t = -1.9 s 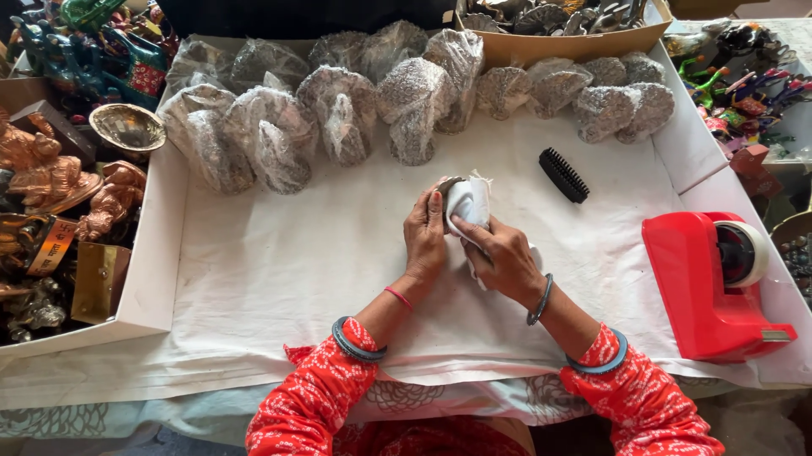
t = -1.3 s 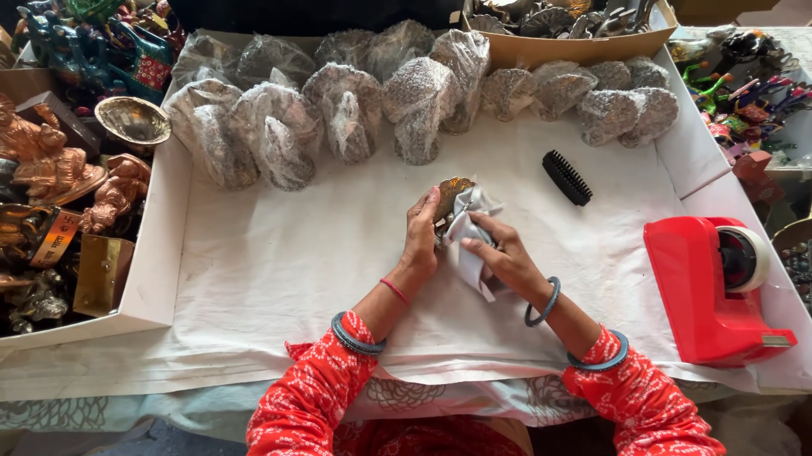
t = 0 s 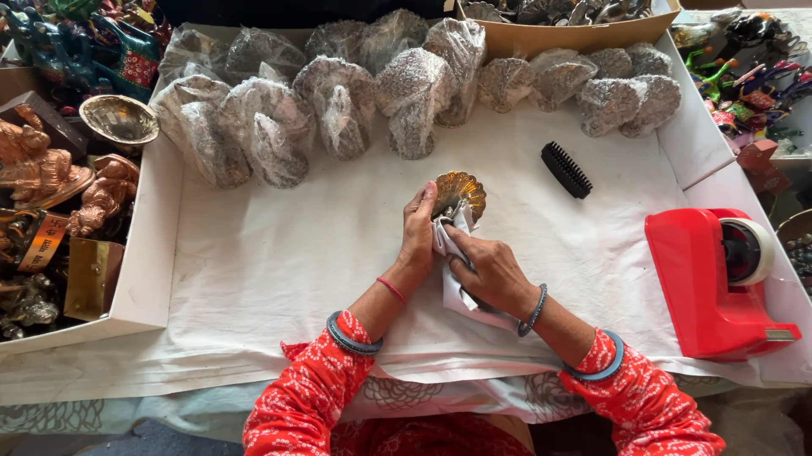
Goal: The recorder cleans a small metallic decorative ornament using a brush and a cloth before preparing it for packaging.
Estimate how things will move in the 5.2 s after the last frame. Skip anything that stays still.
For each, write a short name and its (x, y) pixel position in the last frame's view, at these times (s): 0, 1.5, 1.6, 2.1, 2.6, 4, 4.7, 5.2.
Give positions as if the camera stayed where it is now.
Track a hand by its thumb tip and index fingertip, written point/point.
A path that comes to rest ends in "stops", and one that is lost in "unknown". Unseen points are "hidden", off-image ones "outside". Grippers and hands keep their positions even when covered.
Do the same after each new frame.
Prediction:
metal peacock ornament: (458, 200) (452, 202) (446, 204) (465, 216) (477, 201) (464, 223) (453, 219) (448, 214)
white cleaning cloth: (462, 263) (484, 234) (471, 232) (503, 244) (507, 239) (499, 243) stops
left hand: (429, 184)/(448, 186) (431, 184)/(454, 184) (431, 185)/(451, 184) (445, 189)/(465, 193) (446, 191)/(458, 208) (427, 186)/(443, 212) (412, 182)/(433, 206) (403, 180)/(426, 202)
right hand: (452, 260)/(447, 227) (485, 223)/(473, 197) (476, 232)/(464, 216) (489, 212)/(486, 196) (508, 196)/(503, 191) (489, 207)/(485, 213) (485, 213)/(482, 226) (480, 214)/(484, 221)

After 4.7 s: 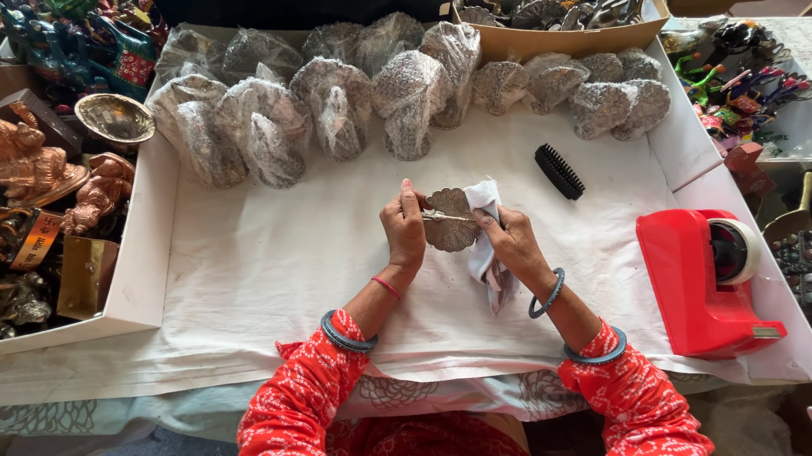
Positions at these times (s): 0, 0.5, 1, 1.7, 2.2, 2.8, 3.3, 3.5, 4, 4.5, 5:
metal peacock ornament: (448, 219) (442, 214) (451, 230) (449, 254) (455, 254) (439, 230) (428, 216) (426, 211) (434, 190) (465, 184) (539, 163)
white cleaning cloth: (488, 247) (486, 244) (490, 246) (472, 236) (477, 238) (483, 249) (470, 253) (471, 253) (458, 272) (470, 276) (470, 276)
left hand: (407, 183)/(427, 206) (398, 181)/(421, 202) (418, 182)/(434, 211) (439, 188)/(447, 219) (444, 191)/(447, 226) (404, 176)/(424, 206) (380, 173)/(410, 198) (375, 173)/(404, 196) (388, 170)/(408, 187) (434, 181)/(441, 183) (466, 203)/(468, 202)
right hand: (479, 214)/(476, 227) (474, 215)/(477, 221) (491, 219)/(475, 192) (463, 246)/(449, 229) (479, 240)/(460, 227) (474, 227)/(462, 217) (470, 234)/(461, 224) (469, 243)/(461, 233) (460, 259)/(443, 240) (493, 196)/(488, 193) (558, 163)/(560, 162)

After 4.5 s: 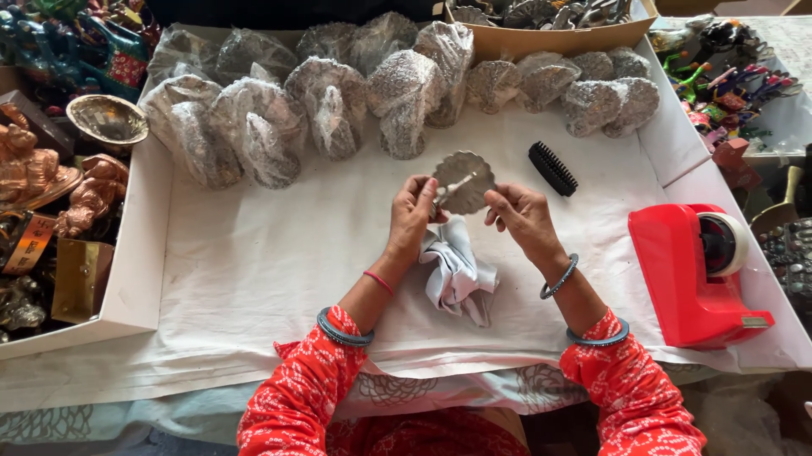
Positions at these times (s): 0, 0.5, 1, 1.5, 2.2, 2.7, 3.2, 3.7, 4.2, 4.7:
metal peacock ornament: (462, 184) (535, 163) (516, 172) (519, 168) (528, 170) stops
bubble wrap piece: hidden hidden hidden hidden hidden hidden hidden outside outside (692, 428)
left hand: (432, 181)/(438, 183) (465, 202)/(466, 201) (473, 216)/(471, 219) (475, 217)/(474, 220) (473, 211)/(461, 219) (474, 212)/(467, 217) (471, 210)/(465, 214) (466, 211)/(458, 216) (466, 209)/(460, 213) (475, 205)/(468, 209)
right hand: (491, 195)/(486, 192) (555, 162)/(557, 161) (537, 168)/(539, 167) (538, 170)/(542, 162) (576, 169)/(585, 155) (576, 334)/(583, 331) (756, 452)/(786, 438) outside outside outside/(729, 438)

